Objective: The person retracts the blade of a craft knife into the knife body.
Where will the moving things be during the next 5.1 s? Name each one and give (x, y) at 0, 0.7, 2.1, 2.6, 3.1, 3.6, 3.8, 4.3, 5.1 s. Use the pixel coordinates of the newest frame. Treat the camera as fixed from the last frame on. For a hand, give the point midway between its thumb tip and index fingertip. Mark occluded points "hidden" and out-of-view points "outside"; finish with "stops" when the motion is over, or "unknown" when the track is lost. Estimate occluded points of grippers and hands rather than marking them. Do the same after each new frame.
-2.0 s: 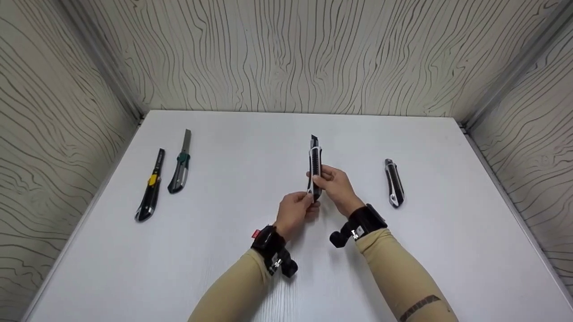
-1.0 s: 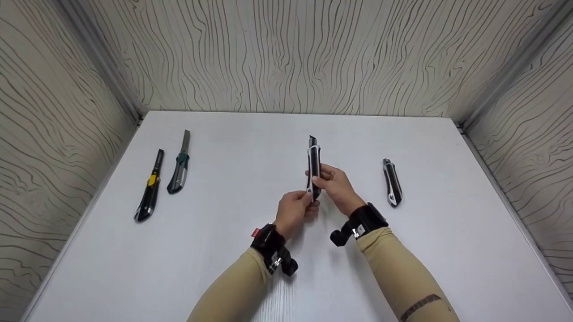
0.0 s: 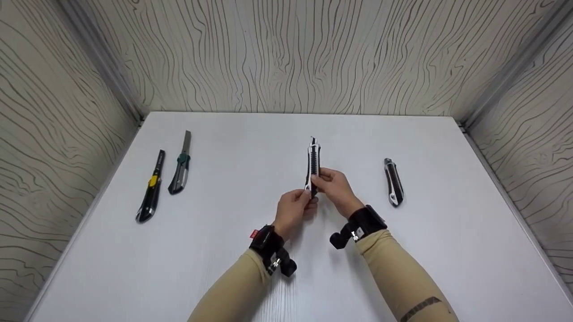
black and silver craft knife: (313, 168) (312, 168) (313, 173) (333, 174) (355, 175) (369, 177) stops
left hand: (320, 201) (319, 203) (323, 207) (338, 208) (360, 209) (372, 212) (369, 210) (358, 205) (341, 204)
right hand: (319, 182) (318, 182) (321, 188) (338, 189) (361, 191) (375, 192) stops

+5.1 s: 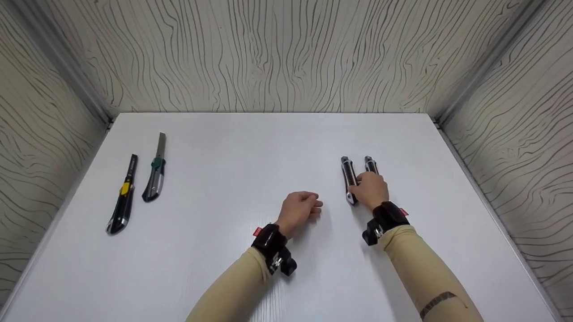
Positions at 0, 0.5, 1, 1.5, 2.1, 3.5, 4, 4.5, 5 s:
green and gray craft knife: (157, 172) (157, 172) (157, 172) (157, 172) (157, 172) (157, 170) (161, 172) (192, 161) (250, 161)
left hand: (323, 205) (320, 206) (314, 199) (273, 192) (194, 193) (165, 199) (164, 200) (196, 193) (248, 193)
right hand: (359, 193) (362, 195) (359, 180) (324, 187) (279, 198) (273, 205) (275, 205) (279, 201) (295, 192)

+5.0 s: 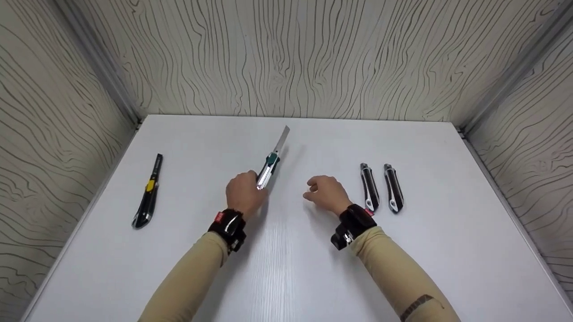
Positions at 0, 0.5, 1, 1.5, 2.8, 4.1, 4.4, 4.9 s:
green and gray craft knife: (269, 165) (306, 173) (320, 177) (321, 177) (316, 179) stops
left hand: (267, 195) (302, 202) (316, 207) (319, 208) stops
right hand: (313, 197) (323, 187) (329, 184) (327, 182) (321, 181) stops

